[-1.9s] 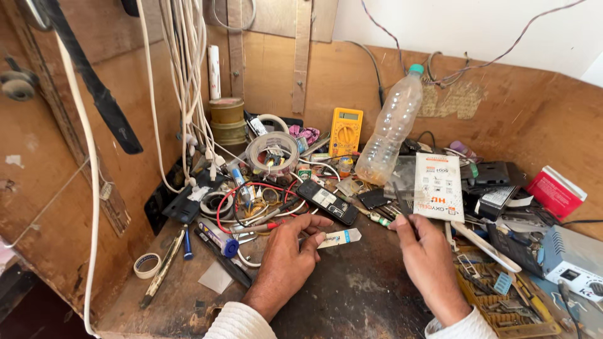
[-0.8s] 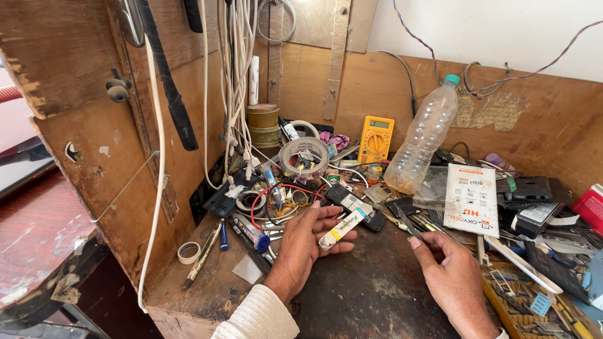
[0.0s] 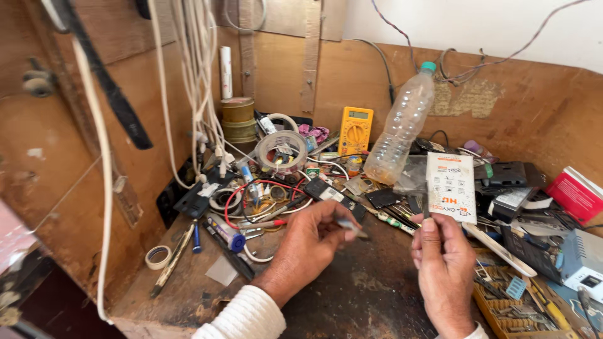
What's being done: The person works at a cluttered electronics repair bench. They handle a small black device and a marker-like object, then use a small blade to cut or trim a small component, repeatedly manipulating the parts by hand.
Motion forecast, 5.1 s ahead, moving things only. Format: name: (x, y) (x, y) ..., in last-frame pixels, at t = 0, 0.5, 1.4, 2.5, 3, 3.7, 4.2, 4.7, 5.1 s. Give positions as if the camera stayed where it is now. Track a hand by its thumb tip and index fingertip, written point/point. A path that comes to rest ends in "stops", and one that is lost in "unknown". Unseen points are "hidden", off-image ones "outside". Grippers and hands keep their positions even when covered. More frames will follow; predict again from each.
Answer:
flat metal blade with white, blue and yellow label: (351, 229) (346, 259) (354, 249) stops
thin dark metal file tool: (426, 211) (421, 215) (426, 217) (411, 205) (409, 210) (402, 203) (393, 214) (399, 208) (405, 202)
left hand: (348, 239)/(349, 232) (347, 240)/(337, 232) (327, 266)/(341, 255) (329, 265)/(351, 254) (328, 263)/(353, 253) stops
right hand: (424, 223)/(413, 221) (421, 226)/(407, 228) (427, 227)/(413, 229) (446, 170)/(417, 212) (447, 168)/(416, 205) (432, 164)/(408, 203) (429, 172)/(406, 203) (413, 174)/(396, 212) (420, 168)/(400, 205)

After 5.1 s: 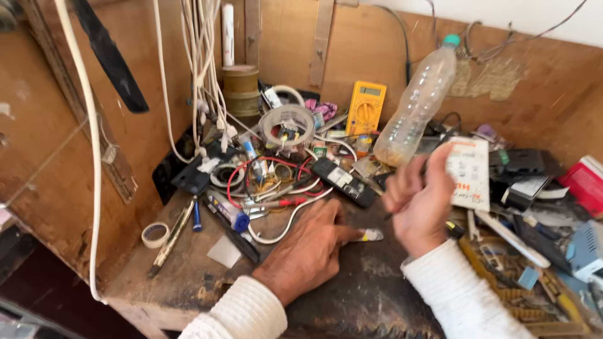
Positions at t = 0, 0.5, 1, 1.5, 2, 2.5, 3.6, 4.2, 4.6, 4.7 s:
flat metal blade with white, blue and yellow label: (367, 235) (364, 238) (358, 226) (359, 238) (361, 238) (357, 239) (363, 239) (364, 237) (357, 234) (356, 234)
thin dark metal file tool: (419, 186) (403, 184) (445, 200) (436, 192) (416, 190) hidden (414, 178) (458, 184) (436, 194) (427, 188)
left hand: (336, 244)/(361, 233) (335, 245)/(361, 237) (340, 224)/(347, 224) (359, 237)/(331, 228) (360, 231)/(335, 218) (363, 228)/(352, 220) (359, 233)/(335, 219) (360, 239)/(341, 226) (356, 236)/(343, 229) (355, 238)/(340, 227)
right hand: (440, 150)/(414, 189) (425, 158)/(402, 195) (464, 183)/(430, 184) (473, 167)/(438, 203) (435, 157)/(413, 194) (428, 154)/(407, 197) (433, 155)/(406, 188) (467, 173)/(439, 175) (437, 180)/(425, 174) (427, 179)/(415, 173)

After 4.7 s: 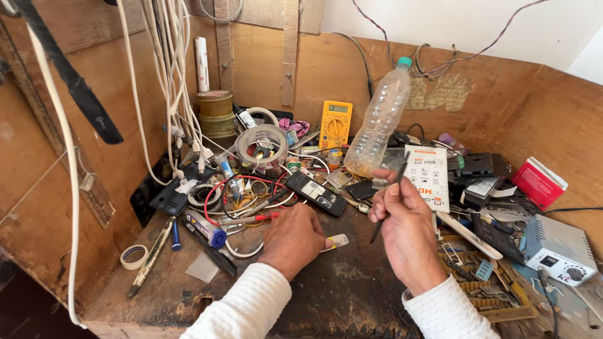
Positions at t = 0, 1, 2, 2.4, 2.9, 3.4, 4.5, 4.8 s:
flat metal blade with white, blue and yellow label: (332, 243) (334, 244) (336, 242) (339, 238) (344, 232) (338, 239) (335, 243) (334, 243)
thin dark metal file tool: (391, 195) (371, 204) (373, 199) (387, 253) (381, 226) (384, 229) (379, 222) (377, 222)
left hand: (331, 247)/(317, 237) (334, 243)/(312, 226) (333, 239)/(314, 222) (337, 229)/(332, 226) (344, 238)/(338, 231) (343, 219)/(345, 214) (344, 211)/(344, 209) (343, 211)/(342, 208)
right hand: (390, 187)/(380, 182) (403, 164)/(380, 206) (401, 164)/(380, 203) (365, 206)/(365, 228) (357, 221)/(361, 226) (361, 215)/(362, 218) (360, 212)/(362, 214) (357, 211)/(361, 213)

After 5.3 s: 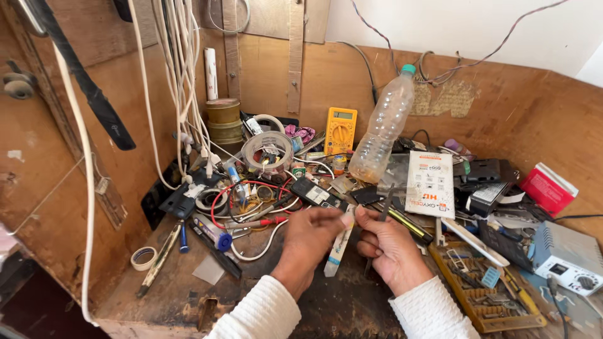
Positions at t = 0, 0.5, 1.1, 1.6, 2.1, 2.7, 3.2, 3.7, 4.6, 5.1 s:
flat metal blade with white, blue and yellow label: (340, 241) (343, 241) (345, 240) stops
thin dark metal file tool: (381, 224) (400, 232) (401, 209) (383, 203) (390, 201) (379, 206) (382, 207) (382, 206) (373, 205) (372, 203)
left hand: (347, 222)/(343, 216) (341, 238)/(339, 232) (336, 249)/(334, 247) (337, 261)/(336, 258) (345, 271)/(342, 250) (343, 275)/(340, 258) (343, 273)/(338, 261) (341, 271)/(341, 257) stops
right hand: (360, 211)/(361, 211) (410, 208)/(393, 207) (438, 174)/(407, 207) (414, 167)/(391, 203) (436, 162)/(407, 199) (409, 166)/(391, 202) (408, 171)/(391, 207) (411, 169)/(392, 204) (406, 164)/(388, 198) (398, 167)/(380, 201)

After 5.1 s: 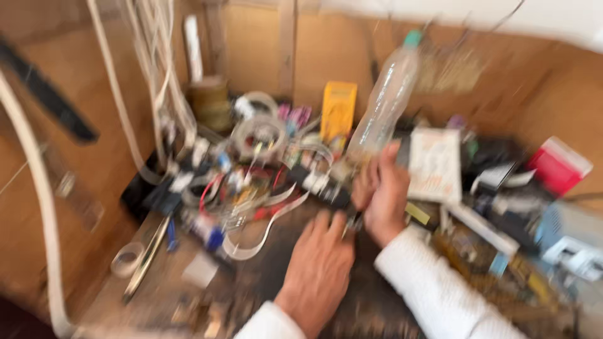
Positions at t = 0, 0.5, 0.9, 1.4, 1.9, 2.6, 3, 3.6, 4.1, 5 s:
thin dark metal file tool: (376, 186) (387, 169) (392, 168) (410, 186) (406, 179) (398, 179) (385, 190) (399, 172) (383, 188) (386, 188)
left hand: (343, 256)/(340, 241) (340, 255)/(338, 248) (340, 253)/(338, 244) (325, 242)/(332, 234) (337, 226)/(332, 227) (341, 229)/(326, 226) (341, 227)/(327, 222) (343, 226)/(326, 221) (345, 228)/(330, 224) (338, 217)/(328, 214)
right hand: (404, 146)/(383, 184) (409, 140)/(390, 175) (417, 134)/(394, 171) (450, 158)/(416, 191) (426, 162)/(402, 169) (426, 146)/(400, 185) (418, 143)/(396, 184) (427, 133)/(403, 175) (417, 141)/(397, 179) (412, 150)/(392, 187)

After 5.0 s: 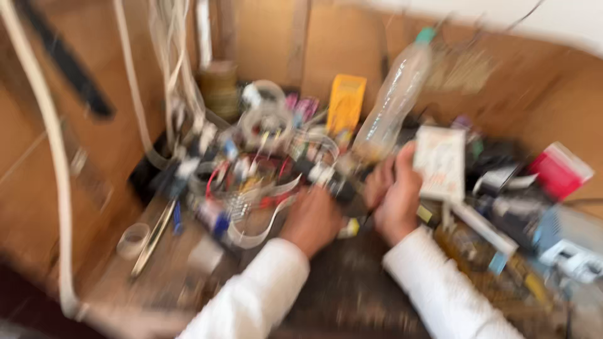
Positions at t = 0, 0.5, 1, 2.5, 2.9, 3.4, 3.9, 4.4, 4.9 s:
thin dark metal file tool: (389, 184) (387, 187) (404, 174) (406, 171) (388, 186) (389, 187) (410, 183) (428, 186) (422, 184)
left hand: (340, 210)/(330, 207) (342, 213)/(333, 211) (348, 219)/(334, 214) (343, 227)/(332, 220) (345, 221)/(333, 215) (345, 219)/(331, 213) (342, 222)/(329, 217) (341, 224)/(341, 220) (336, 220)/(337, 214)
right hand: (417, 148)/(395, 183) (419, 147)/(399, 181) (436, 139)/(408, 176) (433, 137)/(404, 174) (423, 142)/(401, 179) (422, 145)/(399, 179) (439, 149)/(410, 184) (460, 168)/(424, 190) (436, 167)/(421, 169)

